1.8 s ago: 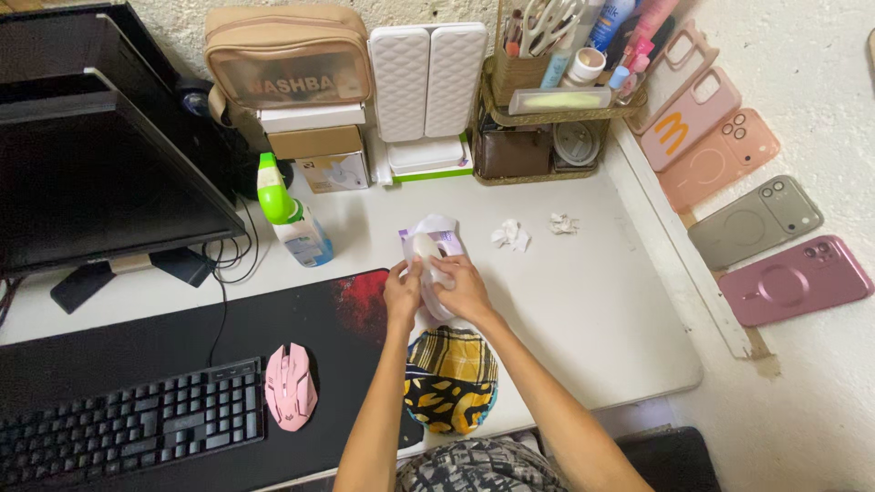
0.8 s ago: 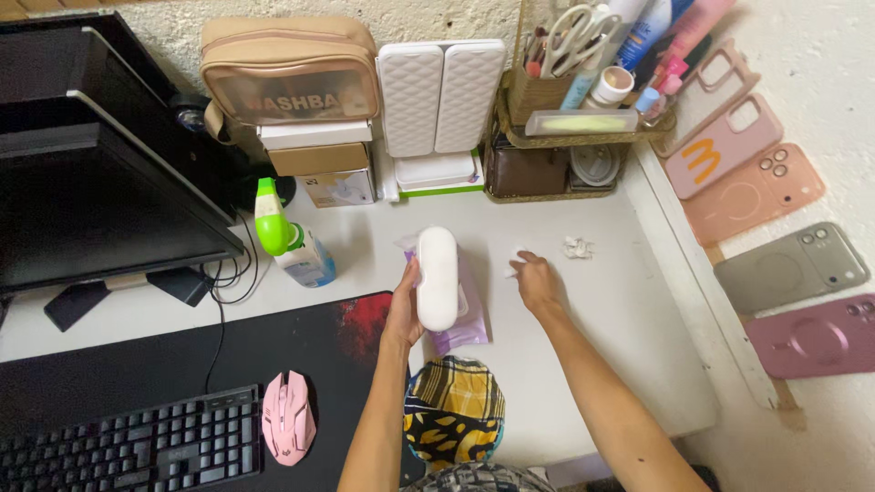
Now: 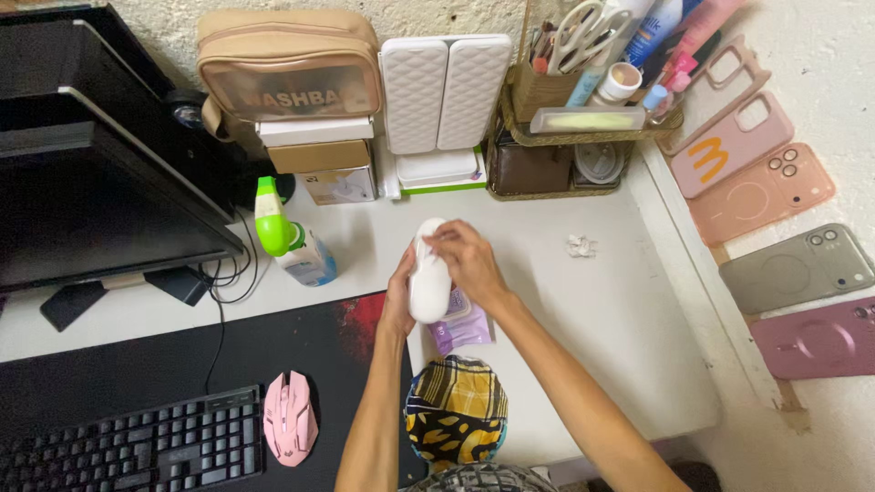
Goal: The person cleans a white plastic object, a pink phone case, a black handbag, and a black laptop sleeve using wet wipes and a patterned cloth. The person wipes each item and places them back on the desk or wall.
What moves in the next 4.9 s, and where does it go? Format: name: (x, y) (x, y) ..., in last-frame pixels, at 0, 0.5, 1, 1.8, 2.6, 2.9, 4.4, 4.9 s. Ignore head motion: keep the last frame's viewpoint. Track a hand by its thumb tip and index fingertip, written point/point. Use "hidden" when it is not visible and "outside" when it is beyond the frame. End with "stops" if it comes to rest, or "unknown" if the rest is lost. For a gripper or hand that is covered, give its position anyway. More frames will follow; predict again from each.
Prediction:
white oval plastic case: (431, 272) (430, 267) (432, 266) (433, 236) (443, 233) (448, 243) (451, 267) (446, 261)
crumpled white wet wipe: (427, 246) (419, 271) (424, 250) (421, 310) (424, 273) (430, 299) (445, 231) (435, 280)
left hand: (409, 251)/(424, 235) (403, 248)/(422, 234) (407, 250)/(431, 239) (399, 216)/(448, 218) (414, 216)/(446, 203) (419, 228)/(437, 205) (426, 248)/(429, 224) (417, 247)/(426, 225)
right hand: (439, 251)/(423, 239) (438, 277)/(413, 260) (443, 265)/(418, 242) (443, 322)/(420, 312) (452, 286)/(424, 268) (456, 304)/(428, 286) (471, 251)/(450, 224) (458, 300)/(435, 278)

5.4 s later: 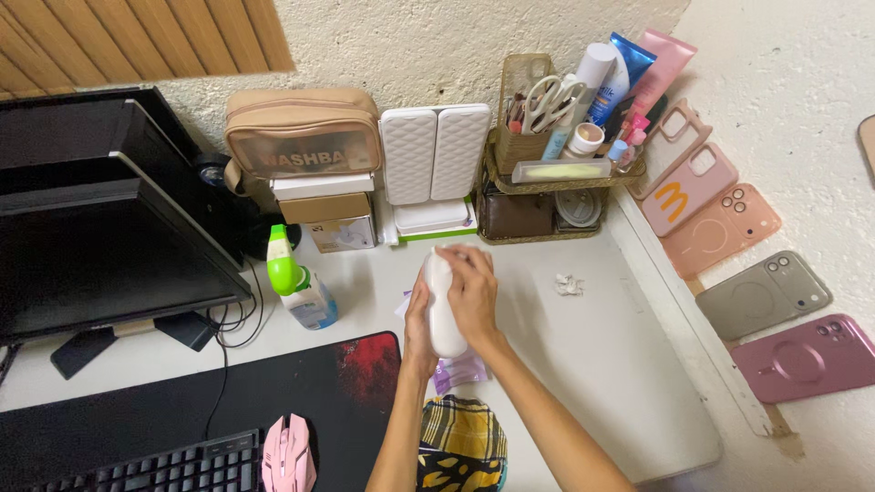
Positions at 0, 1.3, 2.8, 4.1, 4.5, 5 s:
white oval plastic case: (446, 303) (432, 307) (413, 305) (419, 294) (394, 281) (393, 271)
crumpled white wet wipe: (437, 260) (422, 311) (400, 284) hidden hidden (437, 317)
left hand: (422, 283)/(431, 260) (409, 297)/(414, 278) (396, 298)/(390, 277) (390, 289)/(400, 263) (364, 282)/(356, 267) (404, 279)/(370, 256)
right hand: (457, 268)/(440, 250) (443, 327)/(423, 311) (421, 302)/(400, 286) (440, 254)/(426, 241) (439, 310)/(431, 293) (436, 327)/(442, 309)

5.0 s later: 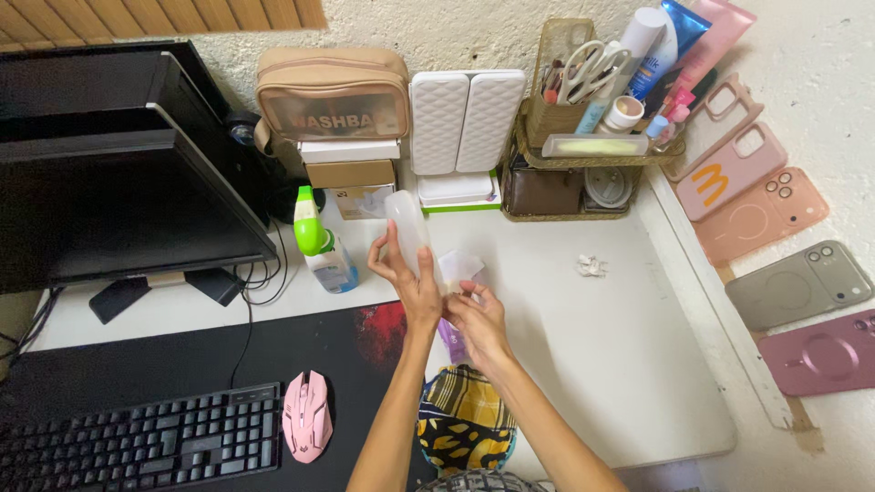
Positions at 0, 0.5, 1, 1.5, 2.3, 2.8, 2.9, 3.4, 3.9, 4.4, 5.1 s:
white oval plastic case: (412, 242) (405, 260) (473, 262) (562, 249) (618, 202) (623, 182) (623, 182) (619, 181) (618, 189) stops
crumpled white wet wipe: (453, 292) (462, 282) (460, 299) (458, 316) stops
left hand: (422, 250)/(390, 224) (410, 254)/(376, 240) (455, 255)/(438, 236) (548, 263)/(527, 244) (607, 227)/(590, 206) (608, 212)/(597, 194) (607, 215)/(598, 197) (607, 215)/(600, 194) (581, 217)/(570, 204) (579, 236)/(573, 227) (761, 353)/(758, 331)
right hand: (451, 300)/(459, 284) (477, 287)/(471, 273) (497, 266)/(493, 268) (574, 266)/(573, 269) (627, 237)/(622, 238) (630, 208)/(627, 210) (630, 205)/(629, 206) (625, 202)/(627, 202) (631, 218)/(629, 224) (627, 258)/(622, 258) (788, 367)/(778, 368)

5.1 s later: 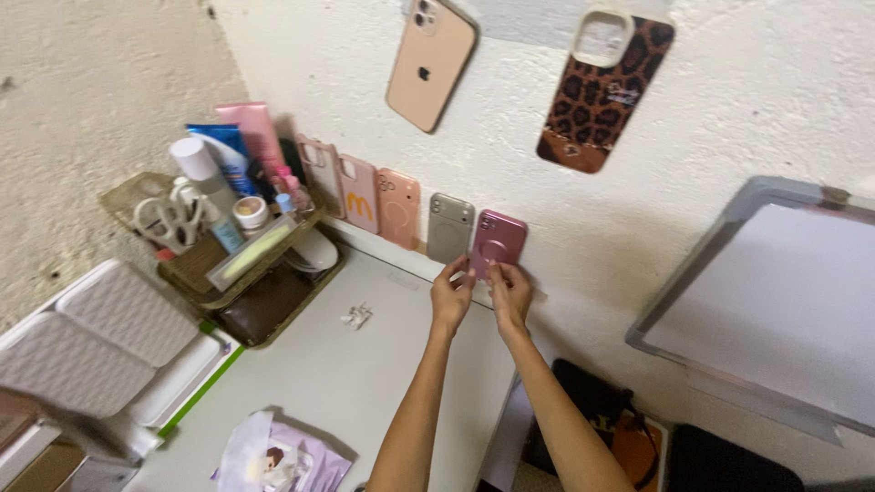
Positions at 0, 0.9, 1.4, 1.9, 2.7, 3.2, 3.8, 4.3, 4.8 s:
crumpled white wet wipe: (280, 477) (280, 477) (280, 477) (280, 477) (280, 477) (293, 423) (381, 326) stops
dark pink phone case with ring: (498, 246) (478, 244) (311, 327) (212, 487) (210, 491) (223, 446) (342, 344) (201, 451) (209, 482)
flat white wet wipe: (243, 451) (243, 451) (243, 451) (243, 451) (243, 451) (243, 451) (243, 451) (254, 405) outside
left hand: (474, 269)/(464, 255) (492, 263)/(455, 234) (280, 331)/(314, 309) outside/(211, 451) outside/(208, 462) (172, 471)/(213, 427) (303, 338)/(337, 326) (150, 474)/(197, 422) outside/(205, 452)
right hand: (492, 262)/(492, 265) (488, 279)/(500, 271) (316, 362)/(315, 350) (252, 457)/(247, 449) (258, 432)/(254, 418) (291, 422)/(288, 410) (391, 312)/(383, 299) (275, 438)/(259, 425) (208, 484)/(208, 469)

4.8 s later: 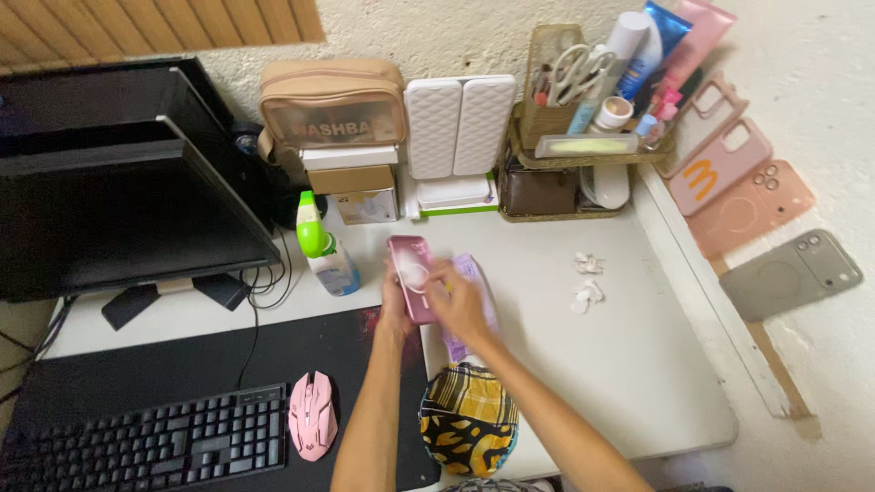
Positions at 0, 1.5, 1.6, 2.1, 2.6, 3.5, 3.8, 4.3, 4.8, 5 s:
dark pink phone case with ring: (414, 279) (430, 289) (429, 288) (418, 276) (423, 284) (422, 279) (455, 284) (493, 289) (478, 294) (490, 299)
flat white wet wipe: (413, 271) (431, 278) (430, 275) (436, 312) (423, 343) (486, 308) (500, 300) (489, 274) (491, 250) (503, 275)
left hand: (387, 260)/(423, 260) (405, 269)/(439, 259) (401, 272)/(437, 258) (386, 268)/(438, 259) (384, 265)/(433, 255) (406, 270)/(401, 258) (441, 269)/(428, 254) (459, 269)/(486, 257) (467, 267)/(476, 258) (477, 271)/(486, 260)
right hand: (430, 281)/(433, 272) (417, 295)/(421, 254) (412, 293)/(423, 248) (401, 348)/(432, 289) (415, 356)/(429, 339) (425, 303)/(431, 297) (501, 288)/(493, 296) (462, 292)/(475, 257) (480, 265)/(500, 240) (514, 273)/(516, 265)

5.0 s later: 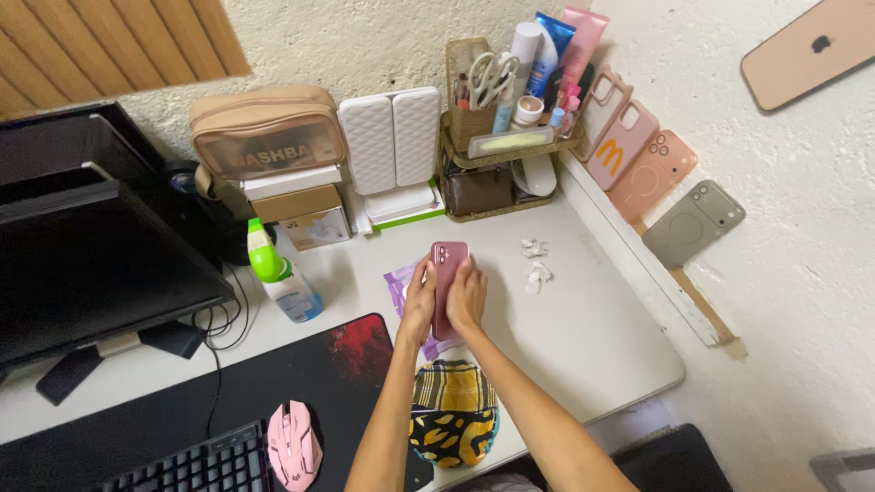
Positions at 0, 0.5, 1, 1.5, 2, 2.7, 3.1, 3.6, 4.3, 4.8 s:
dark pink phone case with ring: (447, 288) (480, 270) (661, 273) (741, 281) stops
flat white wet wipe: (453, 261) (483, 307) stops
left hand: (430, 265)/(436, 255) (462, 244)/(464, 234) (639, 259)/(643, 242) (707, 286)/(713, 259) (706, 289)/(711, 260) (613, 285)/(609, 261) (532, 307)/(530, 285) (606, 388)/(608, 365) outside outside
right hand: (464, 261)/(465, 255) (498, 257)/(501, 251) (681, 279)/(695, 274) (759, 293)/(773, 295) (749, 291)/(761, 299) (677, 309)/(676, 313) (583, 336)/(584, 337) (654, 440)/(651, 438) outside outside

